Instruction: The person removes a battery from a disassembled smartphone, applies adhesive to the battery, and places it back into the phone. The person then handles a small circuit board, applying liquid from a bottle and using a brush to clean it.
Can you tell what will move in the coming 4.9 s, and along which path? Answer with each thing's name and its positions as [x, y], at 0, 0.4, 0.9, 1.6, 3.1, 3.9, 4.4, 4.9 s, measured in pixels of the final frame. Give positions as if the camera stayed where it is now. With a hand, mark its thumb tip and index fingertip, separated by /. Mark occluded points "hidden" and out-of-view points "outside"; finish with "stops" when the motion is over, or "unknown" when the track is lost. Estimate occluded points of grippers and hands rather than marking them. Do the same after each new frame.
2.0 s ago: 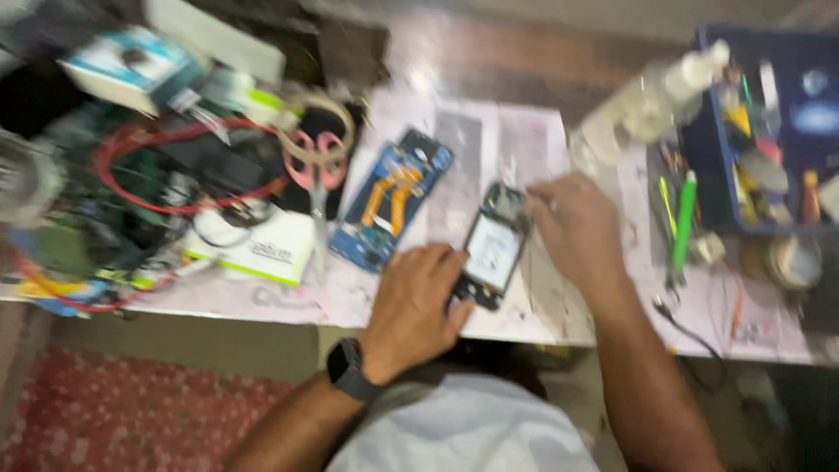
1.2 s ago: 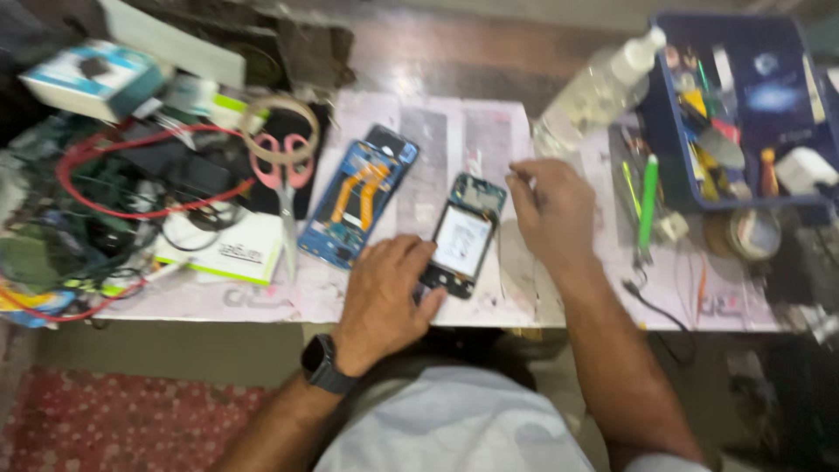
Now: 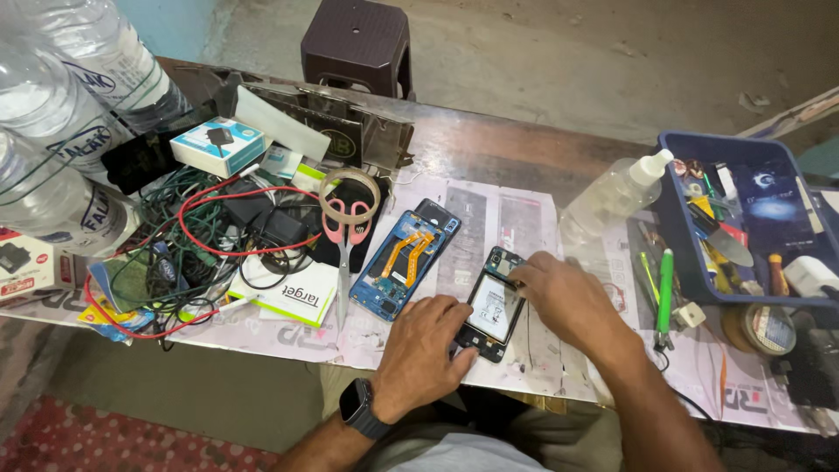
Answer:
left hand: [471, 354]/[467, 309] [469, 353]/[465, 308] [468, 352]/[465, 306] [470, 350]/[466, 305] [441, 369]/[451, 328] stops
right hand: [523, 287]/[517, 280] [514, 308]/[518, 293] [517, 310]/[521, 293] [509, 315]/[514, 298] [516, 391]/[509, 370] [511, 397]/[503, 379] [531, 342]/[533, 325] [519, 311]/[507, 302]

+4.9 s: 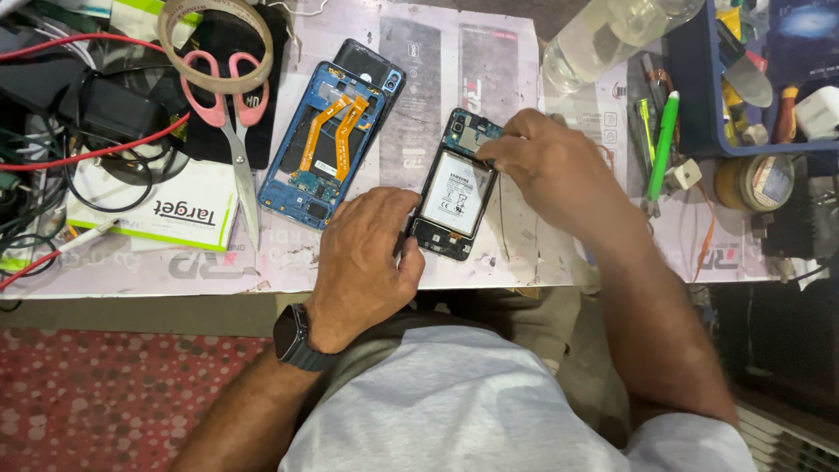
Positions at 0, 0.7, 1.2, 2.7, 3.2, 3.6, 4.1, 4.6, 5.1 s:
white Samsung phone battery: [456, 193] [456, 193] [482, 178] [456, 115] [424, 101] [442, 112] [442, 110] [444, 117] [450, 120]
left hand: [408, 243]/[411, 197] [443, 238]/[435, 184] [488, 208]/[453, 135] [436, 116]/[446, 111] [402, 99]/[415, 95] [424, 120]/[433, 97] [425, 120]/[434, 92] [423, 133]/[436, 102] [427, 138]/[443, 109]
right hand: [499, 164]/[485, 152] [502, 150]/[498, 149] [511, 151]/[499, 152] [527, 178]/[521, 164] [509, 224]/[488, 220] [529, 204]/[520, 184] [531, 202]/[521, 182] stops

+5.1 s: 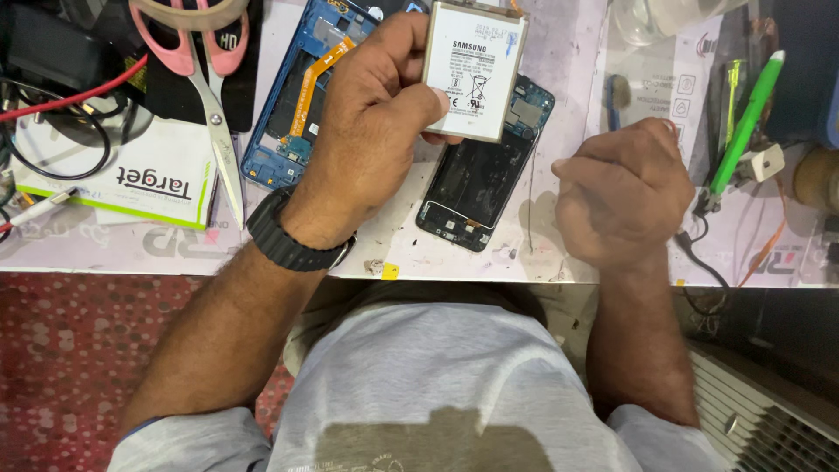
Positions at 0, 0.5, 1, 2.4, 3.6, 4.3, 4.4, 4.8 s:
white Samsung phone battery: [472, 72] [469, 70] [475, 75] [486, 94] [448, 66] [337, 41] [319, 54] [320, 113]
black opened phone chassis: [485, 165] [485, 165] [485, 165] [485, 165] [485, 165] [485, 165] [485, 165] [498, 68]
yellow and purple adhesive tube: hidden hidden hidden hidden outside [594, 153] [511, 127] [475, 98]
left hand: [437, 97]/[463, 56] [433, 97]/[461, 47] [436, 100]/[471, 48] [474, 11]/[541, 83] [444, 17]/[502, 53] outside [277, 3]/[391, 1] [283, 72]/[383, 82]
right hand: [574, 181]/[563, 162] [568, 180]/[562, 162] [577, 178]/[569, 164] [829, 141]/outside outside [588, 210]/[553, 166] [518, 208]/[526, 157] [465, 174]/[528, 120]

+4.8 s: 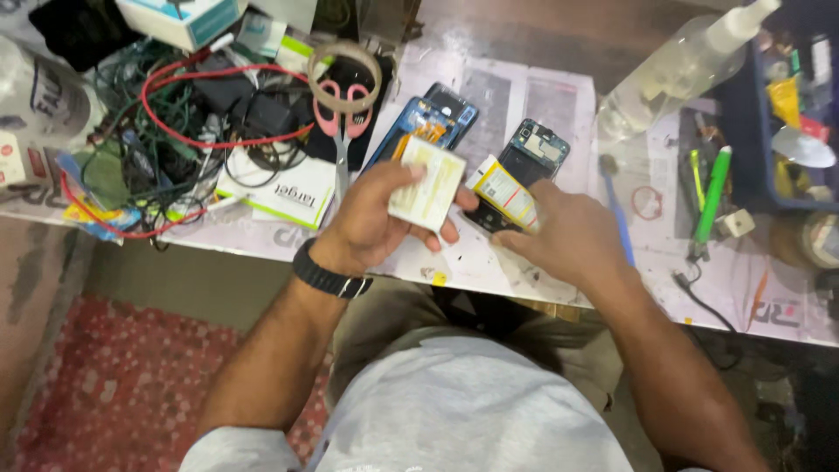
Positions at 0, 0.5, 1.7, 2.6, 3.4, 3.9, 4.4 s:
white Samsung phone battery: [427, 184] [501, 253] [560, 260] stops
black opened phone chassis: [519, 178] [539, 156] stops
yellow and purple adhesive tube: [506, 195] [659, 159] [663, 236] [664, 228] [650, 212] stops
small white tube cap: hidden hidden [575, 225] [584, 211] [576, 194] [577, 195] [581, 198]
left hand: [414, 163]/[458, 174] [495, 253]/[501, 250] [575, 234]/[573, 220] [587, 210]/[577, 208] [580, 195]/[566, 188] [579, 204]/[574, 192] [586, 202]/[572, 198]
right hand: [501, 241]/[541, 210] [639, 171]/[617, 173] [640, 235]/[652, 214] [645, 225]/[657, 205] [641, 209]/[640, 189] [646, 213]/[642, 191] [646, 215]/[642, 193]

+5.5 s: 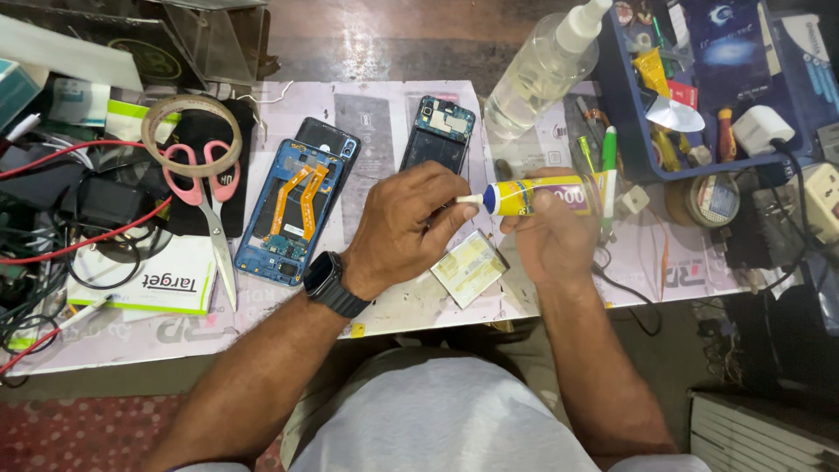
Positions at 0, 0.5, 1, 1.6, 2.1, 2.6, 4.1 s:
yellow and purple adhesive tube: [548, 195] [554, 198] [552, 196] [551, 199] [553, 199] [566, 201] [568, 256]
left hand: [471, 208]/[466, 197] [465, 214]/[462, 187] [467, 208]/[465, 190] [468, 210]/[464, 193] [475, 215]/[465, 193] [469, 206]/[463, 195] [455, 295]/[433, 250]
right hand: [543, 195]/[538, 173] [545, 201]/[544, 177] [546, 198]/[539, 175] [538, 205]/[535, 177] [538, 205]/[536, 178] [551, 204]/[553, 178] [555, 257]/[558, 233]

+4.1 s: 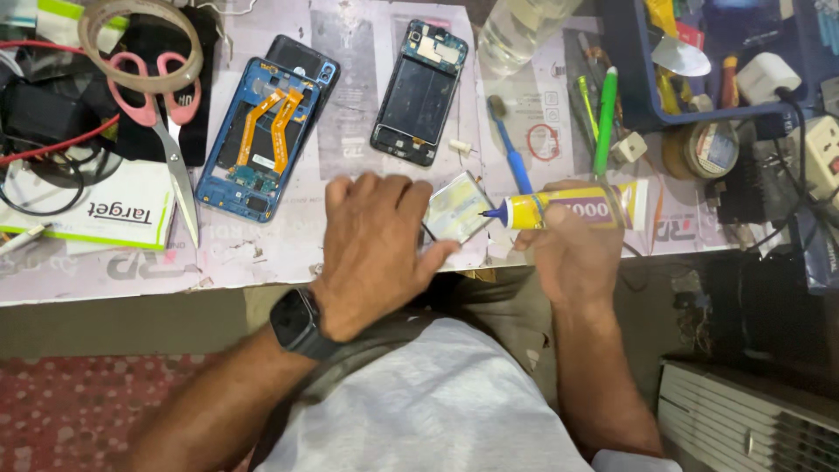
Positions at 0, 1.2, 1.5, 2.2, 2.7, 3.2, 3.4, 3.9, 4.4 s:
white Samsung phone battery: [456, 210] [443, 219] [425, 221] [418, 226] stops
yellow and purple adhesive tube: [573, 208] [593, 228] [540, 213] [515, 226] [501, 232] [498, 232] [498, 232] [502, 231] [509, 222]
left hand: [450, 245]/[429, 195] [439, 214]/[457, 200] [382, 159]/[457, 188] [354, 154]/[463, 199] [350, 157]/[459, 203] stops
right hand: [559, 209]/[564, 183] [586, 243]/[560, 220] [525, 226]/[513, 203] [491, 238]/[501, 213] [470, 243]/[486, 217] [469, 243]/[487, 213] [470, 239]/[485, 216] [473, 235]/[489, 210] [478, 233]/[495, 208]

